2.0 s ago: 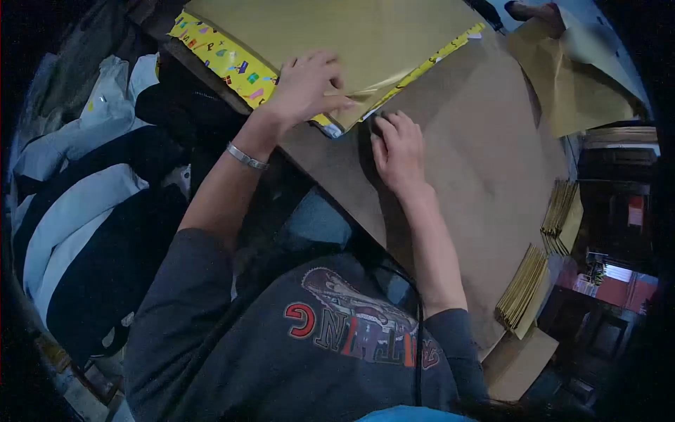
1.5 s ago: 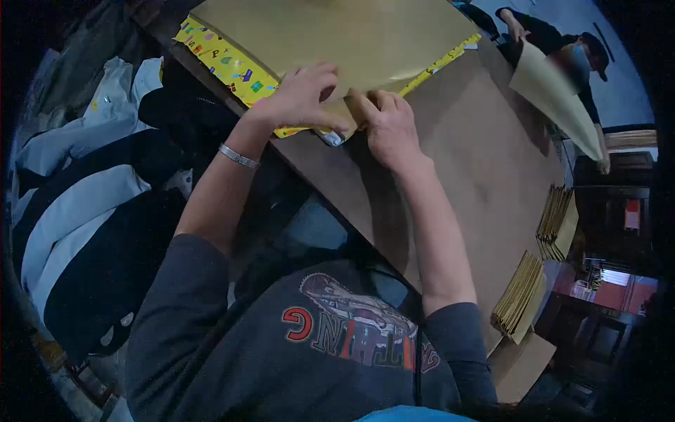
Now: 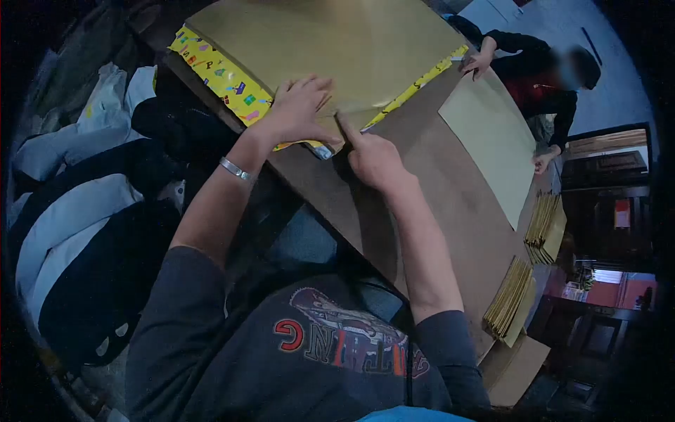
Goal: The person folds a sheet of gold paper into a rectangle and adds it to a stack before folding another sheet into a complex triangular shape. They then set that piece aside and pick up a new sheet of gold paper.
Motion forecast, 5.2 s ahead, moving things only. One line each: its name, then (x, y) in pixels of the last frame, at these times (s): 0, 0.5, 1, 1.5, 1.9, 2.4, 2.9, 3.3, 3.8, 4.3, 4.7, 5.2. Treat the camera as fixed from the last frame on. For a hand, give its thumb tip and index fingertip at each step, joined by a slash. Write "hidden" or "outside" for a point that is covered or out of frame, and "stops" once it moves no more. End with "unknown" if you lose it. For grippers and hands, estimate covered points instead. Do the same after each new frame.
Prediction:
large gold paper sheet: (327, 44) (330, 43) (332, 39) (331, 43) (330, 47) (334, 48) (366, 27) (399, 60) (342, 138) (347, 138) (381, 149) (555, 276)
left hand: (333, 141)/(327, 88) (335, 128)/(327, 107) (334, 119)/(326, 90) (336, 113)/(328, 82) (336, 113)/(327, 81) (328, 139)/(327, 84) (342, 88)/(343, 83) (379, 174)/(389, 170) (390, 303)/(407, 271) (263, 53)/(253, 56) (270, 28)/(264, 38) unknown
right hand: (354, 150)/(341, 113) (368, 155)/(356, 122) (366, 160)/(354, 130) (363, 149)/(353, 120) (368, 147)/(362, 122) (355, 142)/(349, 111) (391, 195)/(401, 174) (447, 172)/(443, 166) (445, 177)/(441, 185) (448, 177)/(442, 184) (488, 199)/(476, 212) (585, 347)/(589, 318)

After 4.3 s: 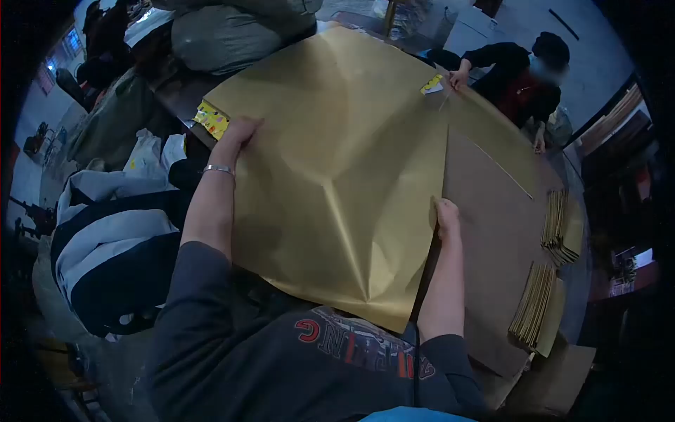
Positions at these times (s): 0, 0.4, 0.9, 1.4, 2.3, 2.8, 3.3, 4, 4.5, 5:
large gold paper sheet: (335, 177) (354, 177) (462, 204) (437, 258) (430, 250) (421, 255) (420, 256) (426, 257) (439, 240) (442, 233)
left hand: (262, 120)/(257, 124) (260, 101)/(258, 109) (222, 36)/(248, 25) (409, 115)/(406, 124) (399, 179)/(384, 176) (401, 172)/(389, 168) (389, 180)/(381, 175) (403, 166)/(389, 165) (419, 144)/(410, 143) (410, 168)/(402, 154)
right hand: (435, 195)/(431, 203) (469, 201)/(462, 217) (609, 310)/(605, 278) (585, 259)/(578, 274) (523, 253)/(520, 267) (502, 290)/(501, 300) (504, 290)/(503, 298) (505, 285)/(504, 294) (519, 259)/(519, 267) (517, 254)/(520, 261)

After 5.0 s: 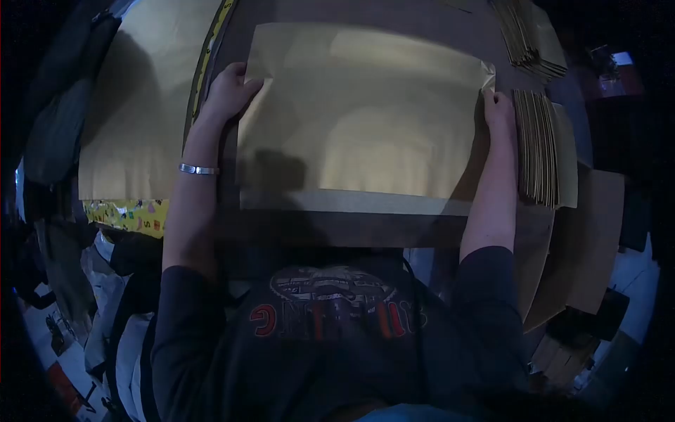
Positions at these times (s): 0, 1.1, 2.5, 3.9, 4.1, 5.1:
large gold paper sheet: (364, 116) (363, 123) (361, 125) (377, 136) (375, 116) (360, 118)
left hand: (261, 79)/(245, 68) (245, 122)/(238, 112) (242, 149)/(235, 135) (237, 142)/(229, 120) (296, 170)/(295, 157) (347, 204)/(356, 183)
right hand: (486, 88)/(493, 94) (496, 157)/(496, 157) (499, 160)/(499, 160) (492, 170)/(496, 162) (493, 169)/(497, 163) (347, 64)/(368, 43)

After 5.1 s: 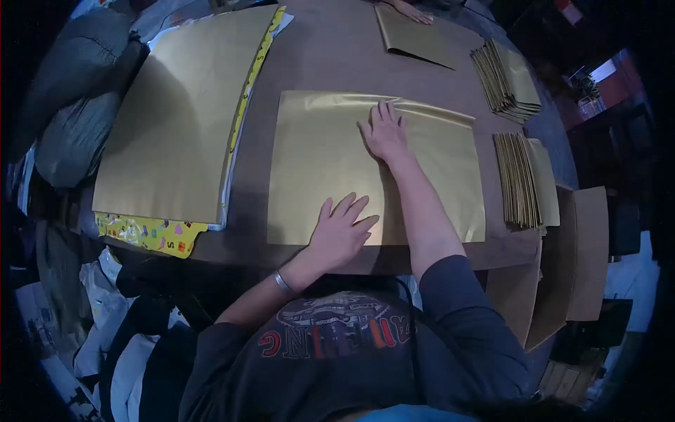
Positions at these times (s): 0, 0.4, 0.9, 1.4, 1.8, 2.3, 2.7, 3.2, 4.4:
large gold paper sheet: (374, 167) (376, 163) (380, 168) (377, 168) (381, 171) (382, 174) (383, 173) (375, 170) (361, 164)
left hand: (365, 237)/(373, 218) (360, 237)/(374, 212) (366, 235)/(377, 216) (382, 214)/(390, 192) (396, 145)/(392, 122) (316, 117)/(307, 94) unknown
right hand: (362, 122)/(378, 105) (292, 114)/(302, 93) (419, 116)/(431, 104) (440, 125)/(451, 113) (434, 145)/(448, 132) (403, 123)/(418, 109) (327, 113)/(335, 94) (444, 116)/(457, 108) (394, 104)/(405, 92)

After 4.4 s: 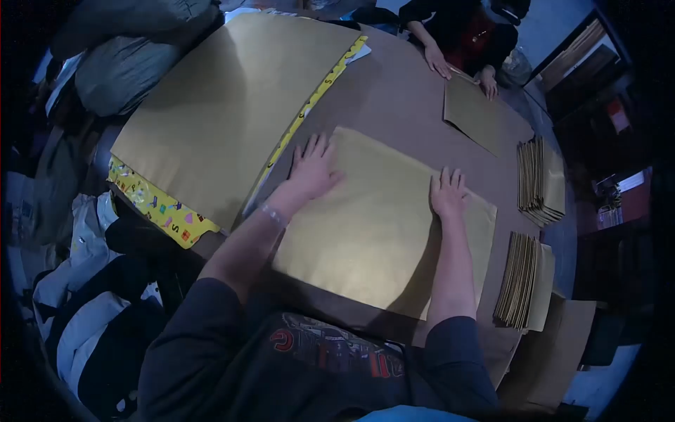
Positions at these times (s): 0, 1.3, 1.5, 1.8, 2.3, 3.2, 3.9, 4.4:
large gold paper sheet: (385, 224) (391, 214) (379, 233) (347, 259) (347, 257) (348, 260) (352, 253) (354, 255)
left hand: (339, 174)/(331, 142) (179, 286)/(154, 275) (179, 285)/(154, 273) (202, 305)/(182, 290) (270, 303)/(268, 290) (264, 237)/(268, 220) (270, 233)/(279, 222) (264, 243)/(274, 232)
right hand: (436, 177)/(450, 168) (447, 224)/(463, 215) (380, 227)/(396, 206) (279, 280)/(282, 248) (299, 260)/(294, 244) (296, 270)/(299, 244) (292, 274)/(300, 244) (301, 264)/(302, 246)

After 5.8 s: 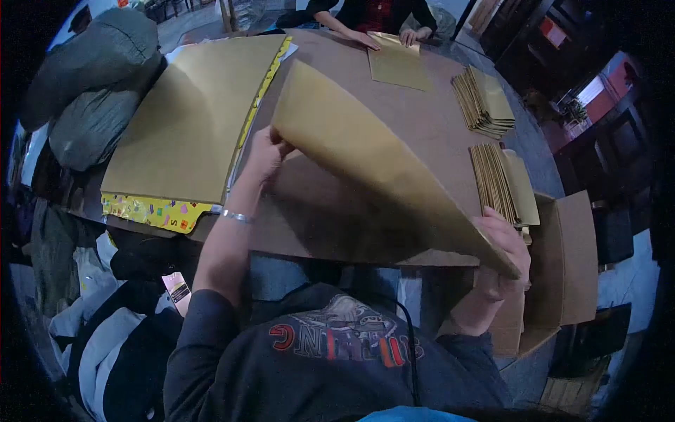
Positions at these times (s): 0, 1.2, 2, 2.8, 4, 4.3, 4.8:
large gold paper sheet: (385, 169) (364, 201) (357, 199) stops
left hand: (296, 140)/(299, 132) (283, 216)/(278, 215) (280, 216)/(274, 203) (290, 187)/(286, 176) (324, 157)/(322, 141) (325, 158)/(321, 144) (351, 192)/(349, 169)
right hand: (479, 254)/(486, 234) (429, 181)/(434, 181) (426, 194)/(426, 193) (426, 194)/(427, 192) (427, 192)/(427, 192) (415, 178)/(419, 171) (378, 182)/(387, 162)

